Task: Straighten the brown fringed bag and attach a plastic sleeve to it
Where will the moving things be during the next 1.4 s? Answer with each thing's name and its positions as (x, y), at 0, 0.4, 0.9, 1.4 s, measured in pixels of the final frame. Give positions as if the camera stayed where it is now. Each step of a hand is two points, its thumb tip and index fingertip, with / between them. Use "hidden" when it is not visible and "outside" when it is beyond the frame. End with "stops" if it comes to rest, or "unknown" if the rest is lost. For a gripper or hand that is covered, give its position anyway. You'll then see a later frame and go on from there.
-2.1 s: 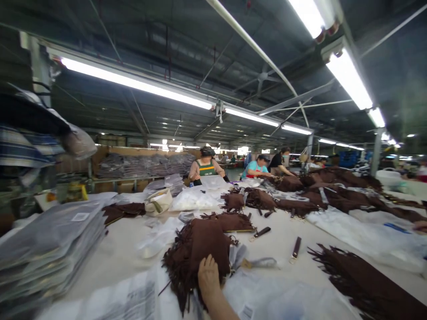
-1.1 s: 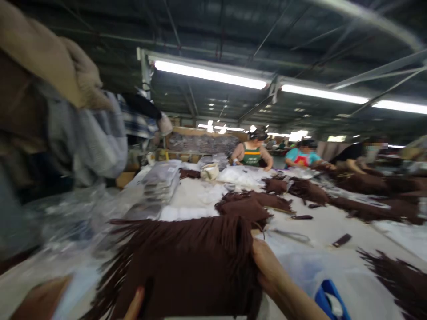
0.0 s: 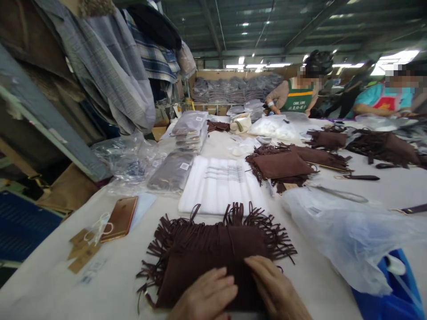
brown fringed bag: (213, 267) (217, 262) (219, 261) (221, 242)
left hand: (222, 310)/(222, 288) (184, 211)/(186, 201) (177, 282)/(200, 268) (178, 238)/(177, 243)
right hand: (259, 274)/(246, 258) (277, 263)/(273, 246) (277, 297)/(267, 279) (270, 239)/(268, 246)

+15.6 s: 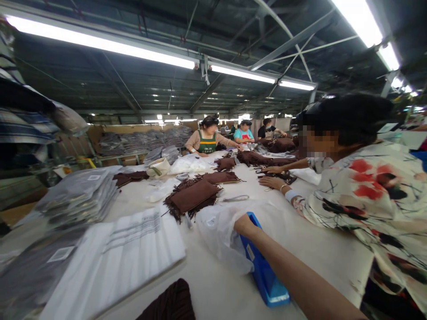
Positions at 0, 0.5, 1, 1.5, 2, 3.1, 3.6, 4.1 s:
brown fringed bag: (171, 306) (171, 306) (171, 306) (171, 306) (171, 306) (171, 306) (171, 306) outside
small clear plastic sleeve: hidden (251, 238) outside outside outside outside outside outside

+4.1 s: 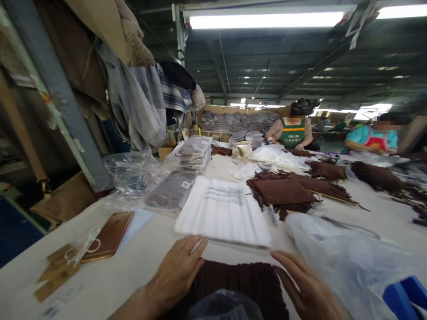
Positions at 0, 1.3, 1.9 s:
brown fringed bag: (232, 290) (221, 284) (221, 284)
left hand: (199, 257)/(207, 241) (207, 218)/(209, 222) (178, 213)/(181, 207)
right hand: (280, 277)/(270, 259) (240, 217)/(238, 221) (269, 226)/(270, 222)

